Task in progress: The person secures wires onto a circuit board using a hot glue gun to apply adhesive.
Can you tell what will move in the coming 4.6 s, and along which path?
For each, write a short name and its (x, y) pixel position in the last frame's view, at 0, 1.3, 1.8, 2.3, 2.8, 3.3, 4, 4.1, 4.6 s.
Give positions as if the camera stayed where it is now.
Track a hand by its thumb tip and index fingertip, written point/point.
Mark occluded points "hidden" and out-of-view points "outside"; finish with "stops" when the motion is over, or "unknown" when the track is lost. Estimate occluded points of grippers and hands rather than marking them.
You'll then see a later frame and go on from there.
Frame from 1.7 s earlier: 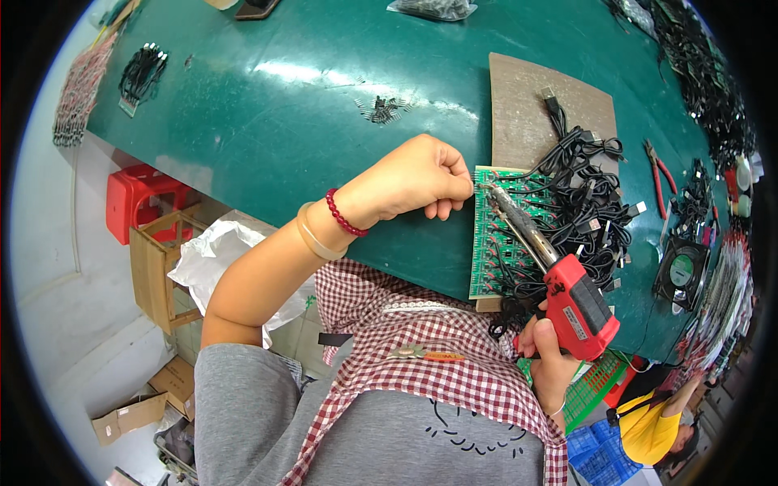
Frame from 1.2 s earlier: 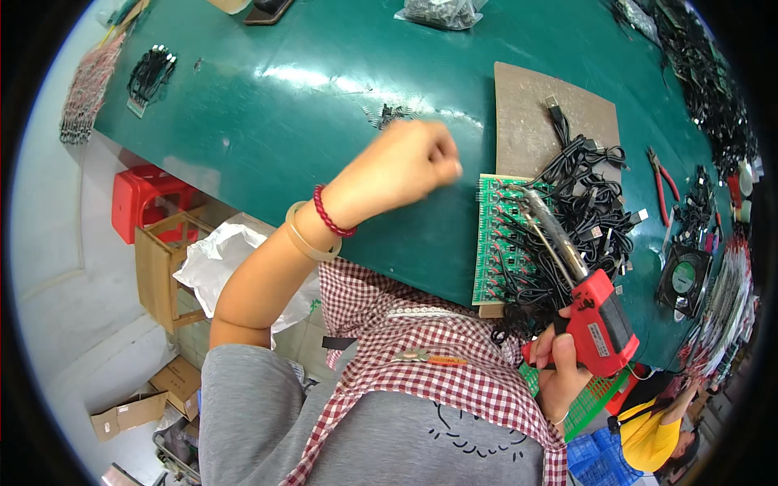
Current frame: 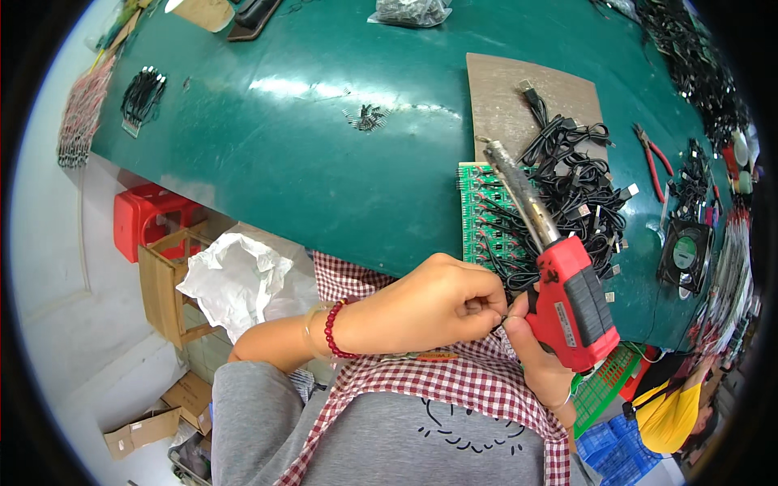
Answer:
red and black soldering gun: (564, 267) (560, 283) (555, 289) (556, 285) (556, 290) (565, 289) (567, 290) (575, 292) (559, 291)
small black electronic component: (503, 318) (462, 200) (462, 199) (462, 199) (464, 201) (463, 201) (464, 201) (464, 200) hidden
left hand: (496, 318)/(493, 312) (455, 201)/(452, 209) (454, 202)/(452, 207) (455, 202)/(453, 207) (456, 201)/(452, 207) (458, 200)/(452, 207) (457, 200)/(452, 207) (458, 200)/(452, 207) (425, 159)/(419, 158)
right hand: (510, 325)/(517, 303) (537, 329)/(541, 305) (529, 332)/(532, 318) (533, 326)/(528, 334) (533, 329)/(526, 346) (539, 332)/(543, 308) (542, 331)/(545, 312) (546, 331)/(549, 310) (536, 331)/(541, 310)

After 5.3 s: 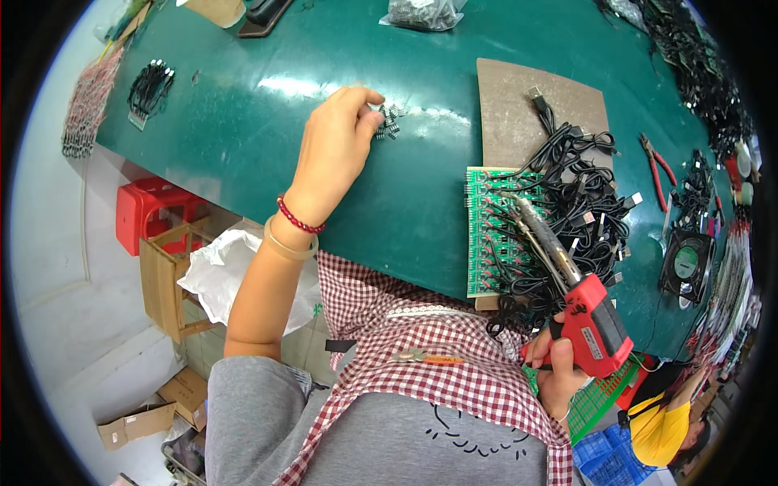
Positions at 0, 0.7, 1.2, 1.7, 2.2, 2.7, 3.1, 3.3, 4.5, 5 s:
red and black soldering gun: (586, 300) (554, 267) (542, 267) (571, 299) (561, 303) (555, 307) (556, 306) (554, 309) (602, 308) (616, 296)
small black electronic component: hidden (504, 326) (502, 325) (467, 221) (469, 215) (469, 214) (470, 214) (468, 215) hidden hidden
left hand: (377, 114)/(374, 105) (498, 325)/(497, 317) (494, 322)/(494, 318) (462, 217)/(458, 225) (463, 215)/(460, 222) (462, 216)/(459, 221) (462, 217)/(459, 223) (461, 217)/(458, 223) (389, 121)/(384, 117) (426, 190)/(425, 187)
right hand: (557, 339)/(557, 314) (507, 329)/(530, 297) (506, 326)/(528, 296) (549, 343)/(546, 315) (538, 343)/(539, 318) (528, 345)/(527, 328) (530, 345)/(531, 324) (531, 345)/(522, 352) (577, 348)/(572, 314) (575, 334)/(581, 301)

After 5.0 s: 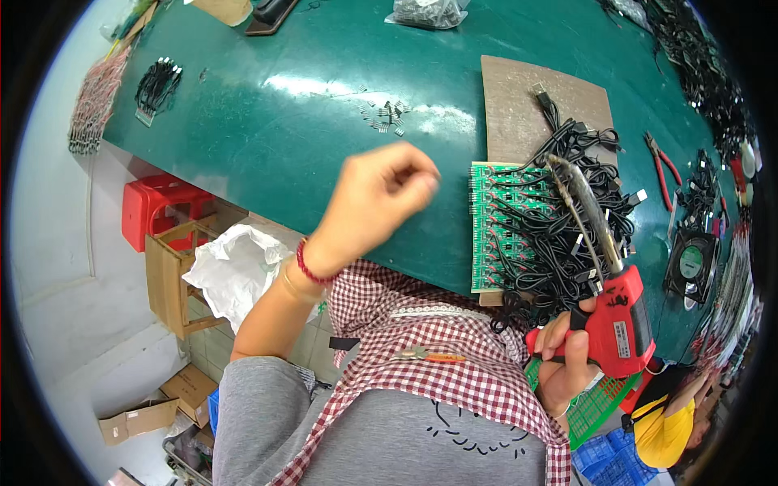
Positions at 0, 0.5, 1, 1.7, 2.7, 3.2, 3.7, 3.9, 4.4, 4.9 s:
red and black soldering gun: (620, 293) (577, 273) (577, 262) (571, 279) (553, 317) (555, 316) (557, 318) (560, 318) (590, 318) (544, 274)
small black electronic component: hidden (516, 326) hidden hidden (472, 223) (473, 222) (472, 222) (473, 223) hidden hidden
left hand: (428, 185)/(428, 182) (514, 328)/(512, 320) (520, 334)/(523, 315) (485, 301)/(486, 299) (463, 224)/(462, 231) (465, 223)/(462, 230) (467, 224)/(461, 231) (466, 224)/(461, 231) (405, 145)/(398, 137) (491, 316)/(489, 308)
right hand: (578, 332)/(585, 298) (517, 334)/(544, 291) (518, 330)/(546, 286) (514, 334)/(527, 312) (523, 350)/(523, 356) (523, 354)/(527, 342) (527, 354)/(524, 357) (532, 354)/(526, 359) (560, 353)/(565, 325) (523, 334)/(545, 296)

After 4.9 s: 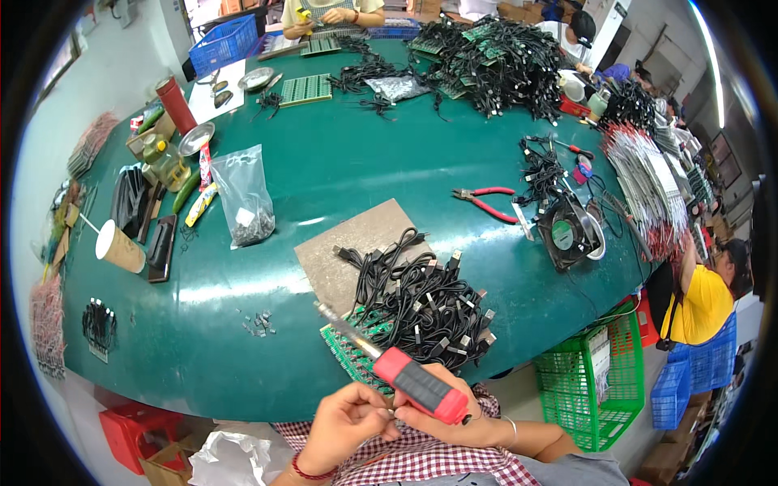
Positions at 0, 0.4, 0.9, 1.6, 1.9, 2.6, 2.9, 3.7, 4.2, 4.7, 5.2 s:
red and black soldering gun: (394, 367) (381, 377) (406, 371) (470, 369) (468, 377) (462, 379) (463, 378) (464, 381) (466, 382) (560, 336) (631, 272)
small black electronic component: (393, 412) (396, 410) (374, 391) (348, 366) (354, 369) (354, 366) (354, 366) (355, 366) hidden hidden hidden
left hand: (386, 412)/(381, 407) (393, 416)/(392, 415) (398, 417)/(396, 414) (346, 365)/(346, 371) (349, 372)/(350, 377) unknown
right hand: (407, 410)/(407, 379) (409, 425)/(400, 383) (411, 416)/(413, 390) (471, 403)/(468, 385) (470, 411)/(470, 417) (463, 415)/(463, 402) (462, 415)/(463, 397) (464, 413)/(468, 422) (468, 415)/(469, 423) (553, 369)/(538, 348) (619, 279)/(615, 287)

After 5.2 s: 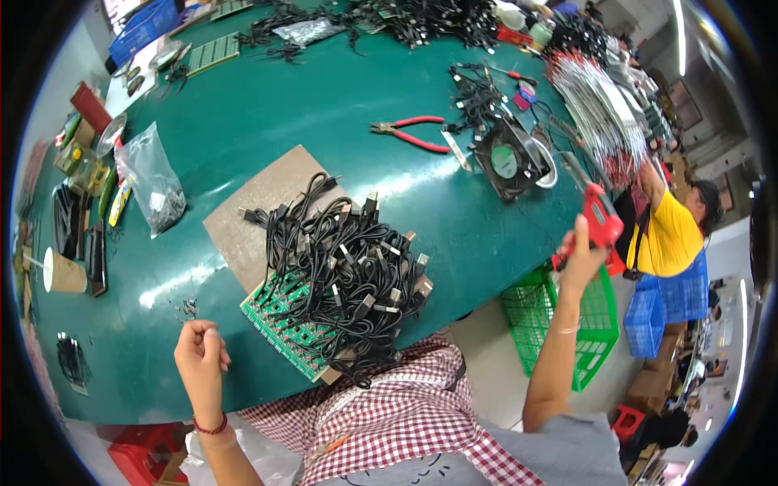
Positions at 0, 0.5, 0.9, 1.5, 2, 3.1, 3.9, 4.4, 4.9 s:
red and black soldering gun: (594, 204) (509, 297) (319, 357) (425, 330) (418, 345) (414, 350) (415, 350) (418, 356) (423, 349)
small black electronic component: hidden hidden (344, 405) (303, 373) (293, 352) stops
left hand: (209, 326)/(212, 331) (340, 380)/(342, 380) (335, 402)/(338, 399) (298, 373)/(302, 379) (290, 355)/(293, 359) stops
right hand: (581, 212)/(577, 220) (469, 342)/(474, 316) (362, 415)/(345, 367) (415, 385)/(414, 344) (424, 388)/(418, 359) (418, 389)/(423, 394) (420, 387)/(425, 395) (421, 394)/(427, 400) (424, 392)/(420, 364)

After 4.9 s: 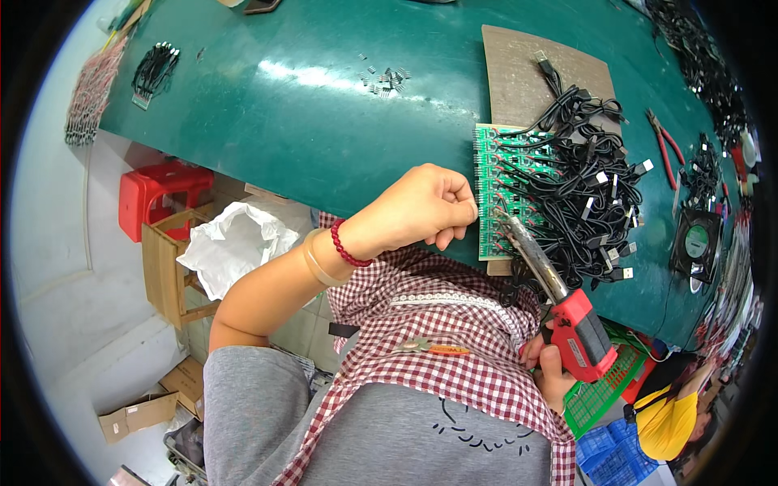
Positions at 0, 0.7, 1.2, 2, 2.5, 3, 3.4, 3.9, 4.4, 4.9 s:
red and black soldering gun: (571, 312) (605, 308) (582, 252) (589, 276) (564, 320) (560, 318) (558, 320) (558, 320) (565, 326) (570, 323)
small black electronic component: hidden hidden (515, 313) (480, 255) (478, 226) stops
left hand: (477, 212)/(468, 222) (393, 88)/(386, 88) (508, 311)/(511, 299) (478, 250)/(474, 253) (472, 225)/(467, 232) stops
right hand: (542, 349)/(549, 320) (578, 343)/(578, 312) (520, 317)/(545, 273) (543, 321)/(553, 287) (549, 359)/(530, 353) (543, 353)/(528, 352) (533, 354)/(526, 355) (533, 353)/(525, 359) (538, 356)/(530, 356) (545, 356)/(540, 340)

